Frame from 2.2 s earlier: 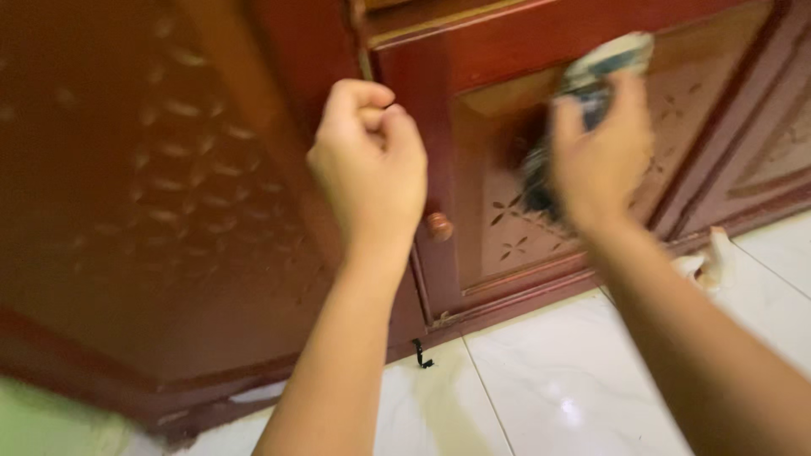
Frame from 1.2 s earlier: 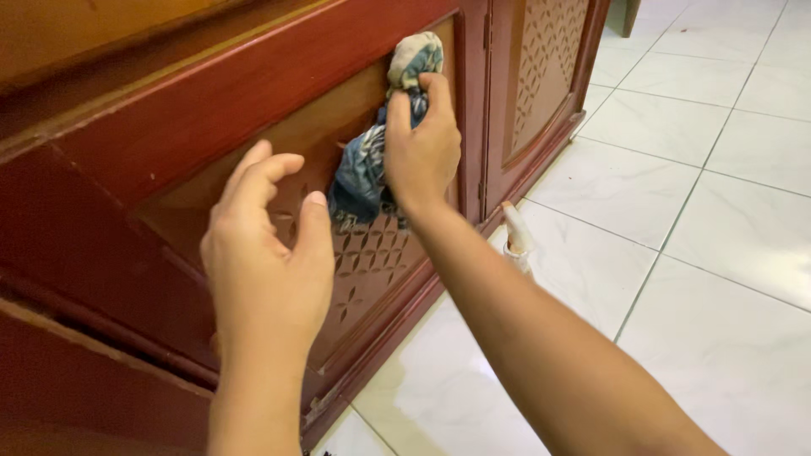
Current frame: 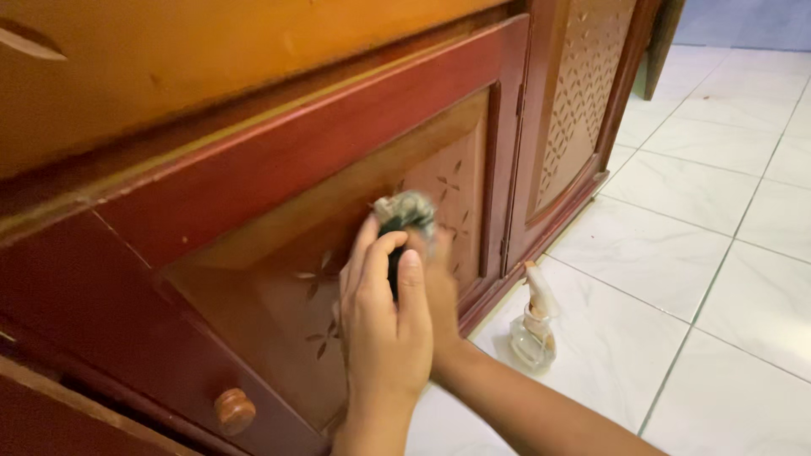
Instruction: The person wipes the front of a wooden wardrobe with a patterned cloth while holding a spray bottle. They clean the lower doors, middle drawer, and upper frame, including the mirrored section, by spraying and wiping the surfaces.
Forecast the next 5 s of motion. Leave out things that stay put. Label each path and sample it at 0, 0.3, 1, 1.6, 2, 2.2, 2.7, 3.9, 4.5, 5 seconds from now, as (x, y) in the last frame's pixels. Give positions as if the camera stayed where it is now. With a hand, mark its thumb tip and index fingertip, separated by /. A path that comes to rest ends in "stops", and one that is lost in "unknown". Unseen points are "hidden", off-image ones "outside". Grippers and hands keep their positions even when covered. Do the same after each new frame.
blue and white patterned cloth: (405, 222) (478, 229) (477, 222) (475, 224) (458, 285) (451, 175) (461, 218) (339, 267) (382, 295) (453, 246)
left hand: (407, 252)/(400, 232) (428, 250)/(422, 232) (458, 243)/(457, 238) (458, 245)/(460, 240) (420, 253)/(417, 241) (380, 254)/(373, 242) (189, 314)/(193, 318) (199, 392)/(184, 404) (270, 382)/(271, 372) (310, 354)/(309, 345)
right hand: (395, 266)/(397, 240) (477, 213)/(496, 189) (478, 210)/(487, 209) (487, 212)/(495, 202) (455, 260)/(479, 245) (446, 185)/(471, 160) (466, 206)/(482, 178) (345, 261)/(360, 227) (385, 302)/(420, 270) (458, 240)/(485, 206)

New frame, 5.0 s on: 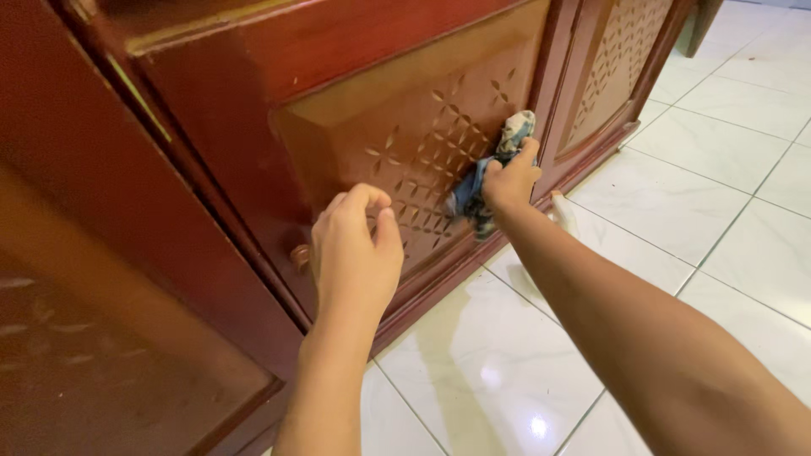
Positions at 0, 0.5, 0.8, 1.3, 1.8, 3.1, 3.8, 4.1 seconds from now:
blue and white patterned cloth: (489, 171) (454, 160) (408, 195) (414, 189) (401, 186) (413, 174) (397, 166) (448, 168)
left hand: (385, 211)/(384, 206) (349, 159)/(351, 158) (304, 162)/(303, 158) (308, 186)/(295, 187) (320, 200)/(315, 201) (330, 184)/(325, 192) (312, 184)/(307, 190) (327, 180)/(318, 183)
right hand: (495, 166)/(524, 136) (467, 151)/(477, 129) (411, 186)/(417, 163) (414, 175)/(424, 155) (392, 178)/(401, 159) (406, 128)/(424, 130) (389, 137)/(404, 129) (452, 112)/(458, 107)

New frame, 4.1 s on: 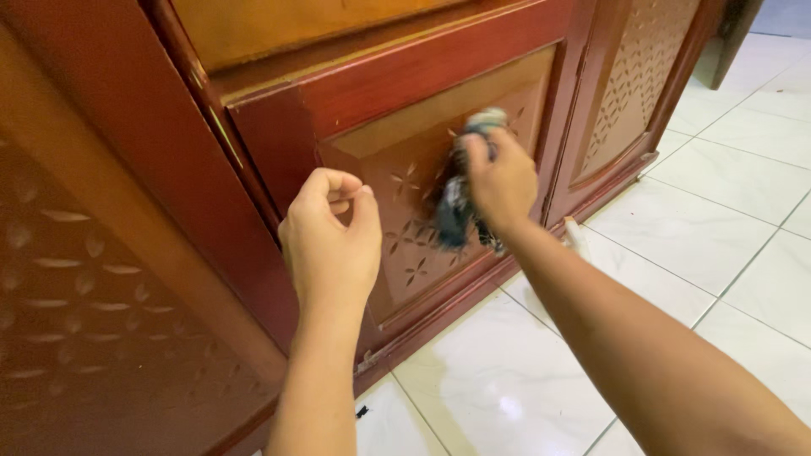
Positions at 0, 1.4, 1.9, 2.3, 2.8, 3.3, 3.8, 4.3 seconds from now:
blue and white patterned cloth: (465, 180) (428, 211) (452, 167) (431, 176) (464, 165) (467, 175) (484, 164) (487, 159)
left hand: (363, 187)/(355, 190) (457, 188)/(446, 187) (462, 192)/(449, 188) (430, 189)/(418, 180) (437, 188)/(422, 177) (456, 181)/(444, 172) (426, 162)/(418, 160) (453, 136)/(444, 132)
right hand: (468, 131)/(474, 126) (424, 209)/(433, 204) (473, 146)/(469, 169) (456, 137)/(450, 159) (519, 112)/(493, 127) (510, 112)/(490, 143) (511, 106)/(507, 115) (482, 114)/(492, 113)

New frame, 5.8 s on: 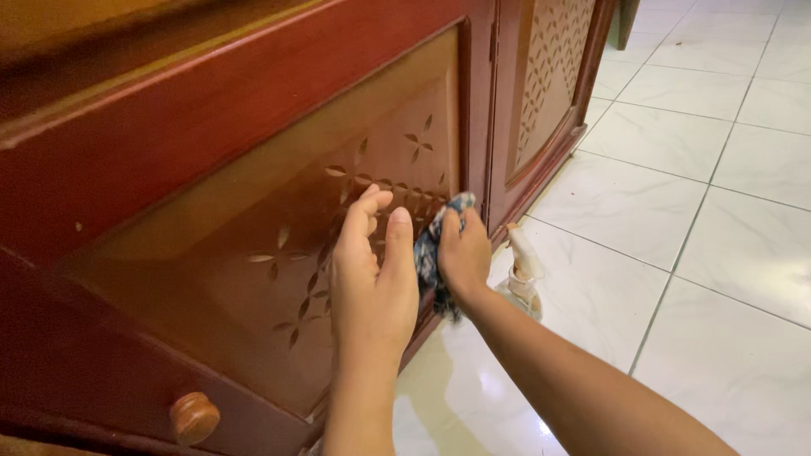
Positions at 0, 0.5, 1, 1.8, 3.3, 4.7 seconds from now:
blue and white patterned cloth: (436, 251) (439, 245) (433, 237) (430, 255) (421, 292) (415, 238)
left hand: (401, 213)/(389, 197) (399, 221)/(394, 206) (408, 227)/(400, 213) (409, 235)/(405, 225) (387, 237)/(390, 232) (335, 240)/(351, 245)
right hand: (450, 204)/(450, 214) (458, 192)/(453, 205) (450, 197)/(450, 197) (445, 212)/(444, 225) (418, 263)/(429, 253) (423, 201)/(426, 195)

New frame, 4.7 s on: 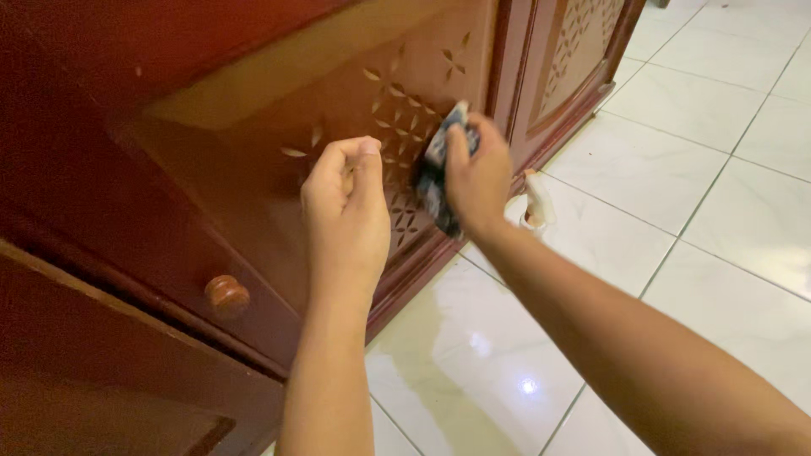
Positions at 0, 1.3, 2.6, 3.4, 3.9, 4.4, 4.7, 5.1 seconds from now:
blue and white patterned cloth: (441, 168) (428, 163) (376, 239) (401, 218) (373, 190) (345, 261) (357, 194) (307, 296)
left hand: (372, 147)/(385, 157) (373, 130)/(387, 138) (344, 125)/(359, 134) (347, 127)/(362, 135) (326, 119)/(344, 127) (286, 139)/(307, 145) (256, 144)/(282, 149) (180, 137)/(223, 139)
right hand: (453, 130)/(456, 126) (436, 122)/(453, 115) (367, 232)/(373, 199) (401, 171)/(415, 146) (364, 191)/(375, 169) (342, 236)/(352, 215) (385, 107)/(396, 89) (307, 270)/(287, 230)

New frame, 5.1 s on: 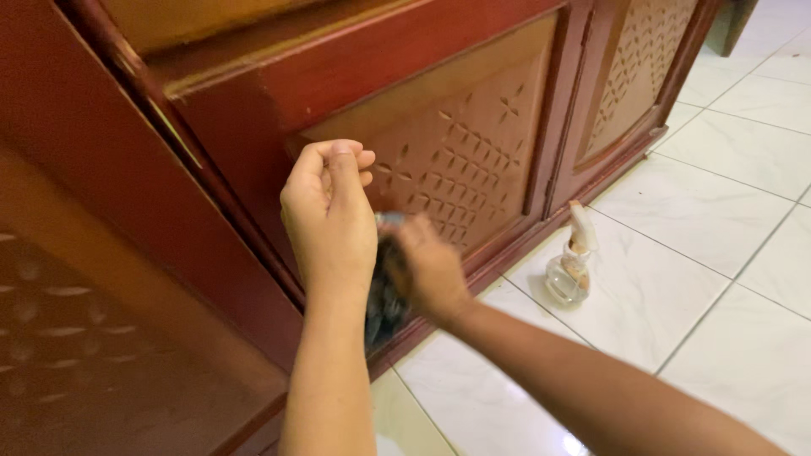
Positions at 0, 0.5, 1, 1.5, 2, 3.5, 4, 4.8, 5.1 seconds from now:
blue and white patterned cloth: (387, 276) (383, 278) (362, 294) (342, 241) (364, 257) (466, 257) (465, 219) (530, 160) (540, 100)
left hand: (342, 142)/(362, 146) (288, 165)/(317, 176) (270, 183)/(296, 193) (270, 216)/(297, 229) (274, 220)/(297, 232) (452, 190)/(458, 199) (433, 177)/(441, 186) (518, 141)/(510, 110) (520, 153)/(510, 123)
right hand: (387, 256)/(378, 221) (386, 284)/(354, 258) (355, 289)/(342, 248) (341, 260)/(329, 217) (377, 278)/(363, 241) (448, 248)/(471, 231) (448, 234)/(477, 216) (526, 163)/(556, 133) (541, 76)/(585, 54)

